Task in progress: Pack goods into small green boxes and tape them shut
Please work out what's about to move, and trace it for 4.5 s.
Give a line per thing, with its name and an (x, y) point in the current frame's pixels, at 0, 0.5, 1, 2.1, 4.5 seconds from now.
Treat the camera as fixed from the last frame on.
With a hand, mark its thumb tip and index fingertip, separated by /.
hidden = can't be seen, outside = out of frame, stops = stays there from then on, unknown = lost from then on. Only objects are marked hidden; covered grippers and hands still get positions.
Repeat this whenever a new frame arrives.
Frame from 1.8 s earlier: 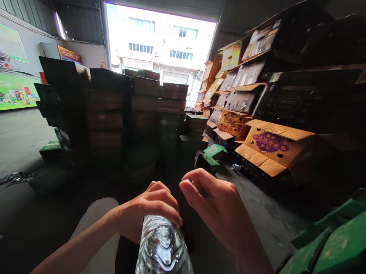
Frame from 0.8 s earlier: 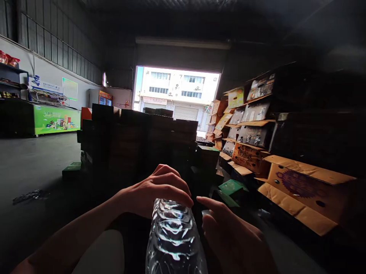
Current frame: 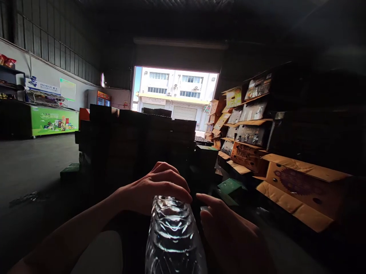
clear plastic water bottle: (174, 234) (177, 233) (178, 234) (179, 234) outside
white bottle cap: (204, 209) (205, 208) (205, 208) (205, 209) (187, 225)
left hand: (181, 211)/(188, 200) (185, 210)/(191, 199) (186, 212)/(192, 200) (188, 210)/(193, 199) outside
right hand: (203, 209)/(196, 199) (203, 207)/(196, 197) (203, 206)/(196, 197) (202, 208)/(196, 197) (182, 223)/(188, 231)

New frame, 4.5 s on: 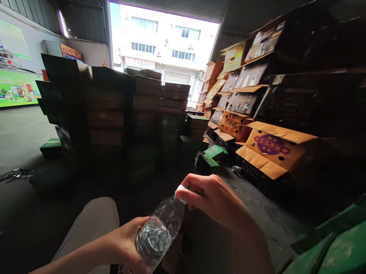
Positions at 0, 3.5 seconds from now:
right hand: (176, 191)/(182, 196) (183, 230)/(184, 231)

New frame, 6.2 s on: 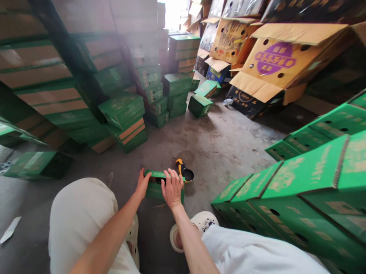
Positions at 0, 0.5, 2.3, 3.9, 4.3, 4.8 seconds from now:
yellow tape dispenser: (184, 170) (184, 170) (184, 158) (162, 178) (162, 179) (158, 179)
left hand: (151, 171)/(144, 167) (148, 177)/(147, 173) (161, 185)/(158, 173) (151, 173)/(148, 174) (133, 171)/(134, 172) (133, 172)/(135, 172)
right hand: (163, 179)/(164, 172) (161, 186)/(164, 176) (182, 147)/(183, 157) (161, 177)/(164, 182) (160, 178)/(166, 185) (151, 178)/(160, 181)

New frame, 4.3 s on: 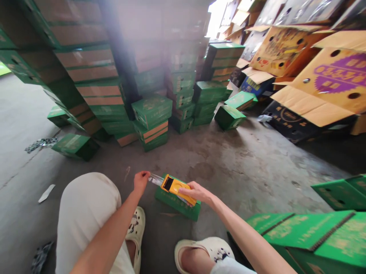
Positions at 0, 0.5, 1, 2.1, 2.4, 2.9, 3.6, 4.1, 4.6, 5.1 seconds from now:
small green cardboard box: (177, 202) (177, 202) (178, 198) (183, 202) (184, 199) (180, 199) (180, 199) (177, 199) (179, 200) (174, 199)
yellow tape dispenser: (179, 190) (172, 186) (172, 184) (187, 195) (210, 207) (215, 213) (238, 229) (213, 218) (227, 206) (207, 192)
left hand: (151, 173)/(151, 174) (149, 174)/(151, 174) (161, 180)/(158, 178) (167, 193)/(175, 181) (175, 205)/(174, 181) (185, 219)/(191, 194) (191, 223)/(203, 207) (191, 224)/(203, 208) (179, 221)/(192, 192) (177, 175)/(173, 174)
right hand: (179, 189)/(184, 198) (169, 186)/(177, 192) (170, 184)/(176, 192) (182, 193)/(191, 201) (203, 204)/(215, 213) (213, 215)/(225, 223) (230, 229)/(247, 245) (209, 215)/(214, 217) (221, 199)/(228, 205) (207, 187)/(207, 198)

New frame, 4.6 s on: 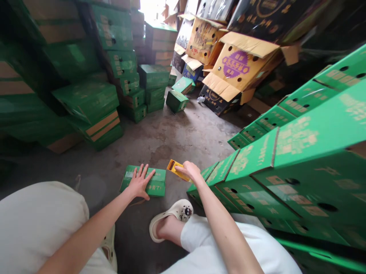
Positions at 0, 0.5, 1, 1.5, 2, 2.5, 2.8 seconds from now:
yellow tape dispenser: (180, 170) (162, 165) (149, 166) (159, 168) (160, 168) (161, 169) (169, 166)
left hand: (147, 198)/(154, 170) (136, 160)/(133, 160) (138, 164)/(136, 166) (114, 174)/(114, 178) (122, 175)/(123, 179) (139, 169)/(125, 165) (134, 167)/(123, 166)
right hand: (176, 166)/(182, 169) (161, 161)/(164, 170) (147, 164)/(154, 172) (159, 170)/(167, 171) (159, 171)/(166, 169) (157, 172)/(166, 171) (168, 169)/(176, 169)

